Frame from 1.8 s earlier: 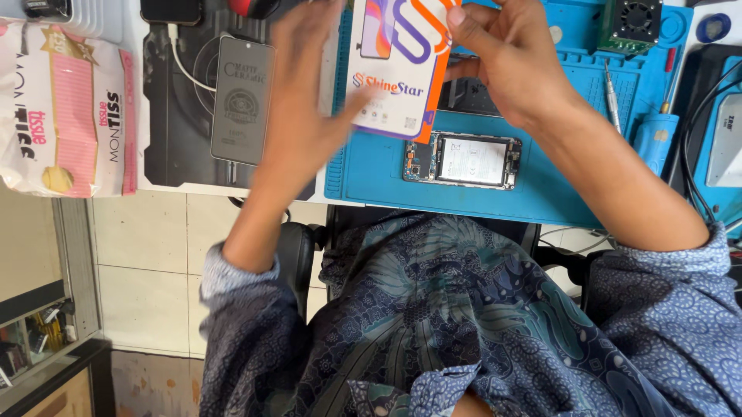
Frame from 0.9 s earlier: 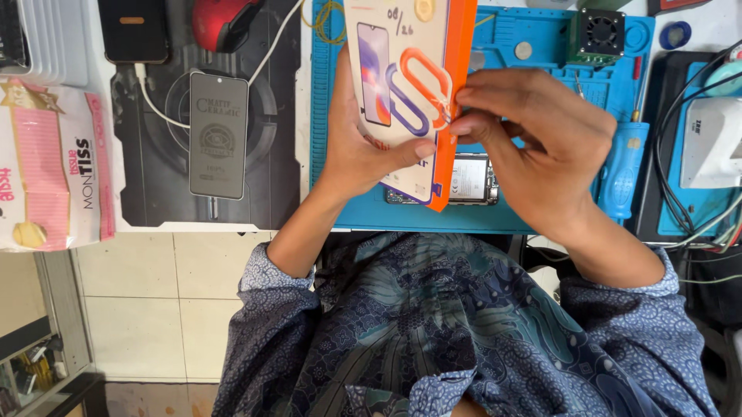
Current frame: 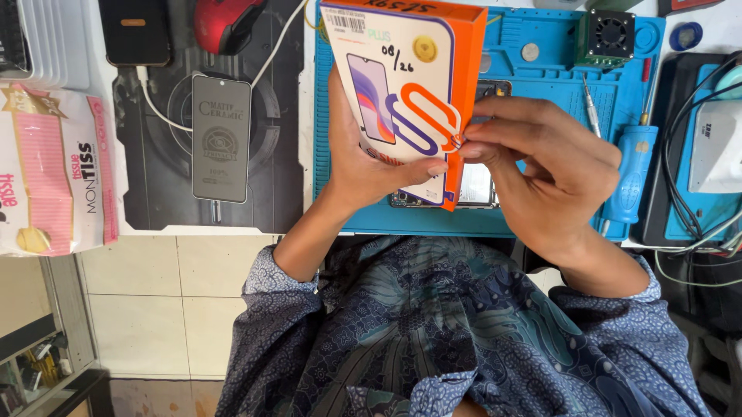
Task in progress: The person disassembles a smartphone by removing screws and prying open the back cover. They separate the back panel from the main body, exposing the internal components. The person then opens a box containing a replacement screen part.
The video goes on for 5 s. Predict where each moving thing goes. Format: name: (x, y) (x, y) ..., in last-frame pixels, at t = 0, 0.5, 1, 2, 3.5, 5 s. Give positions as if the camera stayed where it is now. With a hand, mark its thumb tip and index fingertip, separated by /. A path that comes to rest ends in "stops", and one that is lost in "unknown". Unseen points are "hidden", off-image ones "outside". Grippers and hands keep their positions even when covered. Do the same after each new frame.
orange and white ShineStar screen box: (406, 98) (405, 100) (402, 100) (400, 102) (415, 98) (378, 83)
left hand: (444, 165)/(378, 64) (444, 164)/(374, 63) (443, 166)/(374, 64) (442, 171)/(373, 65) (448, 162)/(384, 67) (413, 127)/(354, 49)
right hand: (474, 136)/(480, 126) (483, 137)/(477, 130) (478, 133)/(478, 121) (468, 138)/(469, 129) (478, 100)/(478, 111) (497, 152)/(516, 122)

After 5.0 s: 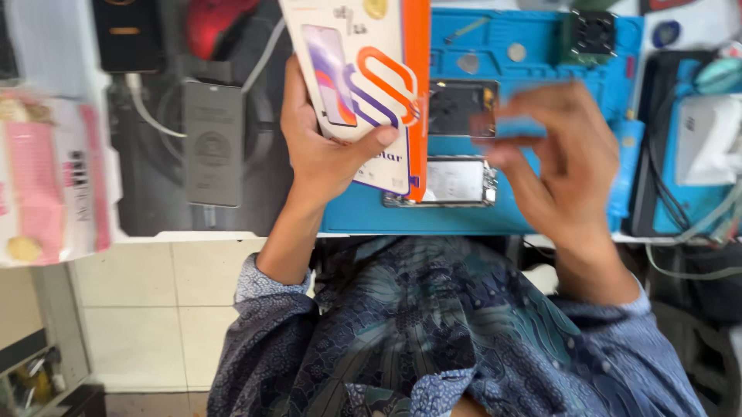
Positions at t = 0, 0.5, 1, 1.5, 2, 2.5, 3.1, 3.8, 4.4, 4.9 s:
orange and white ShineStar screen box: (365, 83) (409, 94) (430, 99) (424, 98) (421, 106) (427, 124) (424, 114) (410, 97) (414, 97) (412, 89)
left hand: (400, 125)/(341, 51) (426, 143)/(378, 68) (428, 141)/(382, 60) (424, 131)/(393, 66) (421, 130)/(386, 68) (411, 118)/(425, 99) (409, 111)/(419, 92) (402, 105)/(394, 68) (401, 117)/(378, 59) (407, 118)/(359, 53)
right hand: (483, 146)/(498, 115) (467, 104)/(470, 105) (477, 124)/(477, 127) (466, 117)/(471, 105) (471, 121)/(473, 128) (455, 132)/(464, 115) (462, 110)/(462, 110) (462, 92)/(460, 103) (465, 137)/(479, 94) (461, 105)/(465, 108)

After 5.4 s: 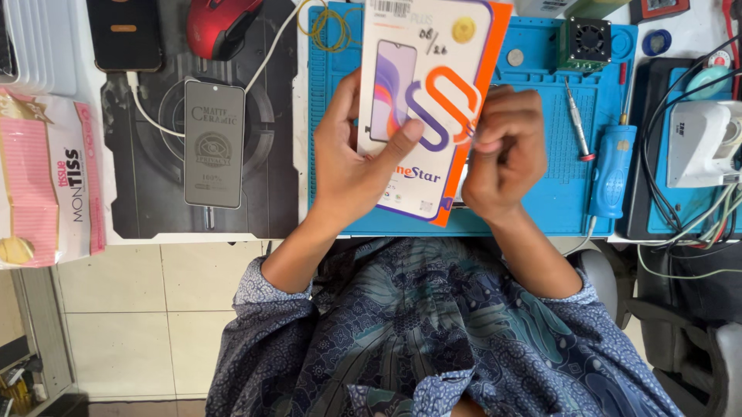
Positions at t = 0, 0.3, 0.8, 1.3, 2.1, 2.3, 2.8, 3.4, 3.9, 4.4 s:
orange and white ShineStar screen box: (427, 109) (431, 110) (391, 92) (404, 87) (340, 105) (304, 116) (249, 122) (281, 142) (274, 145) (274, 151)
black insert sheet with S logo: hidden hidden hidden hidden hidden hidden (251, 219) (251, 219) (256, 187) (321, 192)
left hand: (415, 122)/(389, 73) (417, 123)/(408, 81) (433, 155)/(320, 48) (391, 159)/(310, 56) (279, 101)/(302, 74) (241, 111)/(268, 89) (172, 102)/(199, 93) (178, 141)/(141, 132) (294, 163)/(267, 137) (311, 170)/(305, 138)
right hand: (481, 127)/(486, 133) (499, 123)/(492, 127) (433, 147)/(474, 98) (450, 125)/(506, 100) (387, 133)/(413, 70) (350, 147)/(365, 65) (312, 143)/(302, 46) (373, 168)/(363, 109) (361, 167)/(368, 104) (332, 147)/(342, 116)

